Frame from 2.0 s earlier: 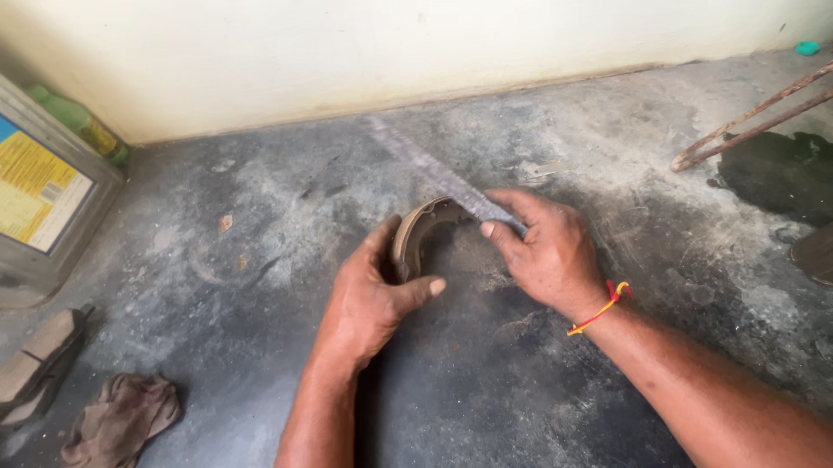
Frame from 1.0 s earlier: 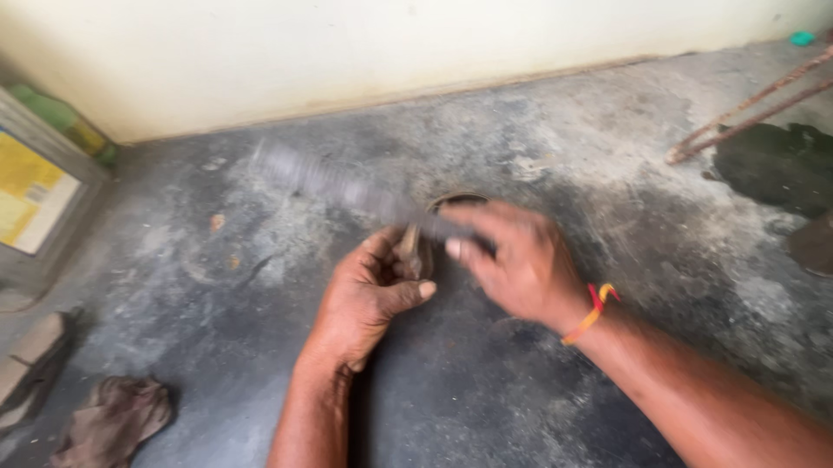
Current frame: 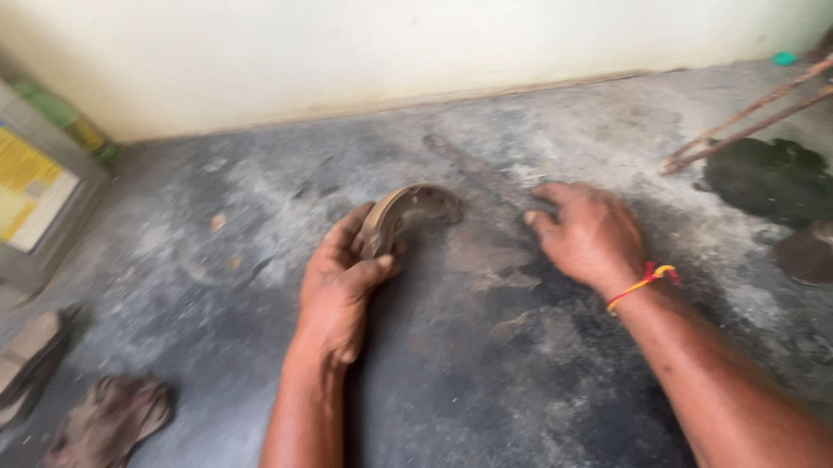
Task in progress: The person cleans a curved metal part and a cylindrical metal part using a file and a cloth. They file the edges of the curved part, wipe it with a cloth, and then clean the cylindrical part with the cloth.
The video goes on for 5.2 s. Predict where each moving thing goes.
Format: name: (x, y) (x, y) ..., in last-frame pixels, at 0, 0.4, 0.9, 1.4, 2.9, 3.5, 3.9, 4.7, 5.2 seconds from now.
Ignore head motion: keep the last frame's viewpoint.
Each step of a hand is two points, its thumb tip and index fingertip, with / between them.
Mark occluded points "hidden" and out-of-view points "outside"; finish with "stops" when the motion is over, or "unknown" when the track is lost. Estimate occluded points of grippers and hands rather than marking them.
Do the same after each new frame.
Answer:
curved metal brake shoe: (401, 208) (381, 207) (409, 220) (439, 210) (409, 245) (490, 276) (445, 243) (472, 261) (265, 244)
brownish-purple cloth rag: (115, 420) (115, 420) hidden hidden (459, 276) (556, 229) (453, 299) (496, 289) (515, 251)
left hand: (387, 265)/(371, 208) (379, 260)/(361, 209) (396, 270)/(388, 215) (405, 268)/(400, 233) (390, 268)/(445, 244) (416, 241)/(500, 241) (344, 252)/(452, 247) (440, 259)/(491, 255) (207, 229)/(265, 195)
right hand: (524, 212)/(534, 185) (384, 274)/(377, 248) outside (334, 275)/(306, 254) (473, 303)/(471, 252) (598, 207)/(558, 186) (483, 349)/(456, 295) (502, 303)/(487, 262) (516, 262)/(510, 229)

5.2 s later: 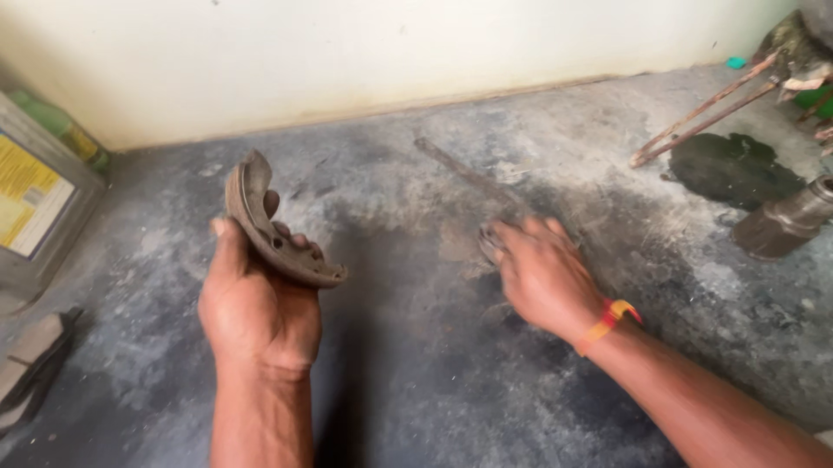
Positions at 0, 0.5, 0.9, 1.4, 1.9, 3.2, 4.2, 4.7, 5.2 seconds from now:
curved metal brake shoe: (267, 234) (257, 245) (215, 255) (203, 258) (230, 251) (226, 258) (399, 283) (397, 271) (409, 274)
brownish-purple cloth rag: (495, 241) (397, 181) (377, 176) (296, 268) (426, 257) hidden (414, 234) (417, 300) (426, 247)
left hand: (215, 220)/(266, 190) (206, 227)/(253, 203) (163, 241)/(213, 212) (144, 246)/(199, 211) (177, 238)/(217, 208) (142, 222)/(220, 188) (379, 229)/(380, 226) (378, 227)/(395, 237) (385, 224)/(394, 222)
right hand: (496, 248)/(489, 220) (395, 180)/(386, 172) (375, 173)/(370, 159) (309, 282)/(295, 284) (432, 265)/(418, 246) (268, 409)/(242, 388) (414, 247)/(412, 217) (444, 321)/(402, 316) (424, 255)/(419, 222)

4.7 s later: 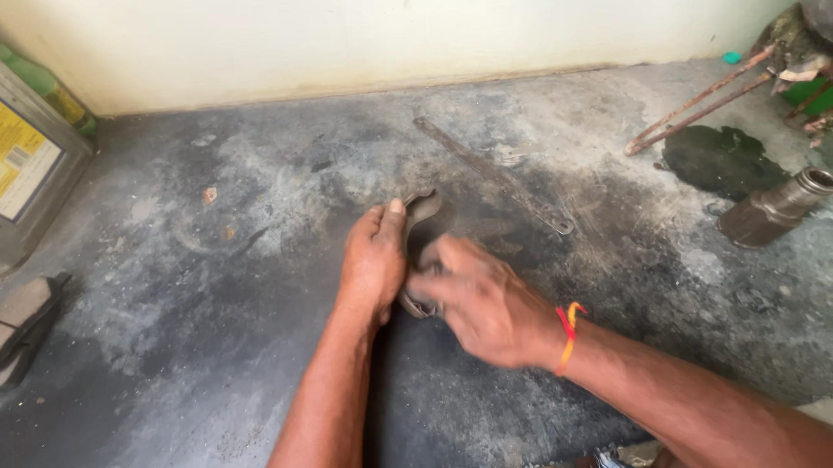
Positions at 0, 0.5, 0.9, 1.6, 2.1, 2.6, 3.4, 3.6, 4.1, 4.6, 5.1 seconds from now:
curved metal brake shoe: (410, 247) (423, 250) (408, 245) (411, 248) (421, 248) (430, 255) (427, 259) (427, 253) (423, 241) (422, 232) (409, 229)
brownish-purple cloth rag: (431, 276) (438, 224) (424, 253) (448, 198) (468, 185) (471, 216) (456, 209) (456, 222) (518, 203) (478, 192) (474, 251)
left hand: (395, 202)/(409, 213) (402, 198)/(409, 198) (392, 204)/(404, 197) (399, 194)/(419, 210) (409, 196)/(416, 204) (428, 210)/(412, 198) (410, 207)/(403, 220) (412, 205)/(405, 221) (420, 221)/(402, 214) (414, 217)/(422, 206) (396, 212)/(400, 200)
right hand: (457, 297)/(416, 290) (438, 232)/(434, 199) (441, 262)/(415, 255) (445, 233)/(418, 227) (461, 223)/(433, 200) (453, 227)/(441, 207) (440, 224)/(434, 203) (449, 238)/(431, 227) (505, 183)/(491, 179) (465, 187)/(451, 161) (452, 238)/(444, 241)

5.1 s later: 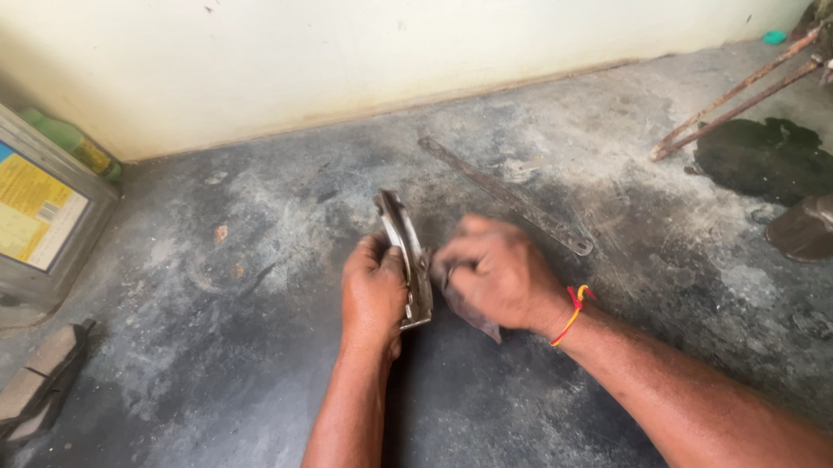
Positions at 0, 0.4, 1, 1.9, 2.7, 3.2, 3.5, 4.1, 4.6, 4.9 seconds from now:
curved metal brake shoe: (410, 263) (427, 270) (434, 286) (420, 303) (423, 300) (422, 297) (419, 302) (418, 299) stops
flat metal file blade: (506, 196) (506, 196) (506, 196) (498, 197) (416, 238) (419, 239) (415, 258) (417, 260) (418, 255) (411, 254)
brownish-purple cloth rag: (466, 296) (481, 246) (464, 271) (589, 187) stops
left hand: (394, 248)/(399, 233) (415, 257)/(424, 247) (425, 272)/(427, 259) (409, 294)/(422, 262) (411, 288)/(420, 260) (411, 285)/(422, 264) (413, 283)/(418, 265) (413, 284)/(418, 274) (391, 317)/(401, 279) (463, 351)/(410, 301)
right hand: (454, 271)/(448, 273) (485, 219)/(473, 205) (459, 245)/(433, 210) (506, 217)/(521, 192) (447, 255)/(438, 234) (451, 264)/(429, 235) (444, 273)/(421, 240) (440, 278)/(424, 250) (444, 276)/(424, 244) (440, 278)/(419, 245)

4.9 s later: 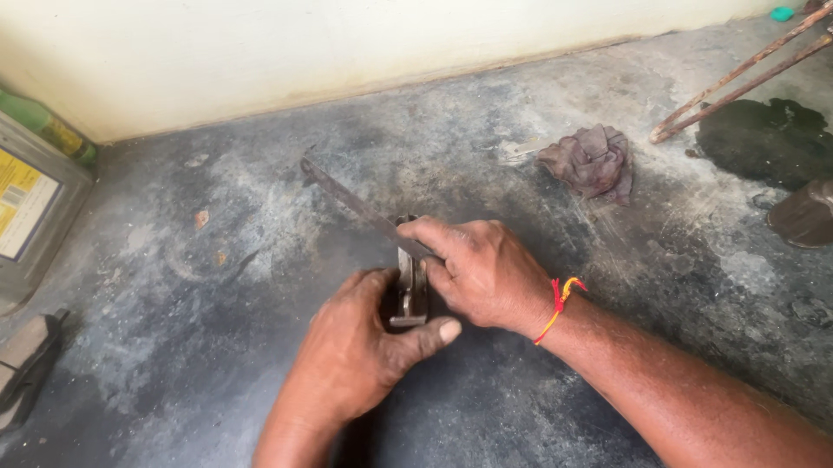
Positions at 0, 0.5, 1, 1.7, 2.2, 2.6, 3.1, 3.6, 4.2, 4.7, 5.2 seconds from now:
curved metal brake shoe: (410, 277) (409, 280) (414, 272) (411, 280) (413, 274) (416, 266) (410, 268) (414, 265) (414, 241) (400, 250) (401, 250)
flat metal file blade: (397, 235) (412, 252) (427, 250) (432, 256) (431, 250) (433, 246) (424, 263) (432, 239) (500, 165) (470, 228) (467, 229)
left hand: (452, 335)/(399, 284) (408, 327)/(409, 271) (408, 313)/(413, 254) (409, 309)/(414, 253) (417, 317)/(407, 267) (415, 309)/(410, 254) (417, 305)/(412, 259) (416, 308)/(416, 251) (403, 303)/(392, 254) (397, 303)/(383, 280) (396, 304)/(384, 283)
right hand: (429, 260)/(406, 225) (437, 261)/(410, 224) (441, 251)/(420, 217) (442, 255)/(425, 225) (442, 253)/(426, 221) (435, 261)/(423, 233) (425, 266)/(409, 235) (443, 244)/(429, 211) (490, 190)/(494, 157) (472, 239)/(457, 203) (479, 238)/(440, 209)

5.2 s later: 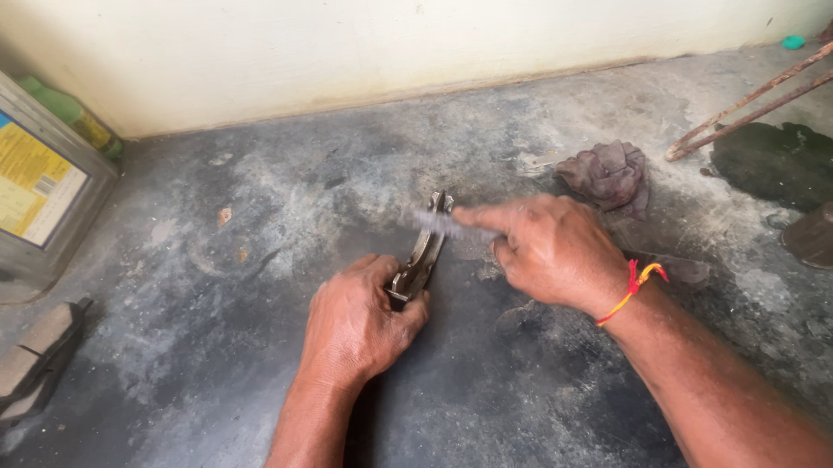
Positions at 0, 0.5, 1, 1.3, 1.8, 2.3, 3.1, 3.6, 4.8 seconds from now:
flat metal file blade: (492, 234) (485, 247) (470, 257) (466, 255) (459, 261) (460, 264) (498, 222) (465, 234) (484, 230)
left hand: (418, 305)/(406, 284) (418, 302)/(406, 284) (420, 301)/(409, 273) (421, 296)/(415, 262) (421, 297)/(417, 260) (422, 297)/(418, 261) (423, 301)/(412, 269) (421, 299)/(412, 266) (414, 301)/(399, 271)
right hand: (501, 244)/(463, 214) (488, 252)/(452, 218) (475, 263)/(440, 229) (468, 262)/(438, 224) (460, 270)/(431, 230) (458, 265)/(427, 227) (494, 227)/(484, 200) (481, 244)/(459, 221) (491, 242)/(483, 222)

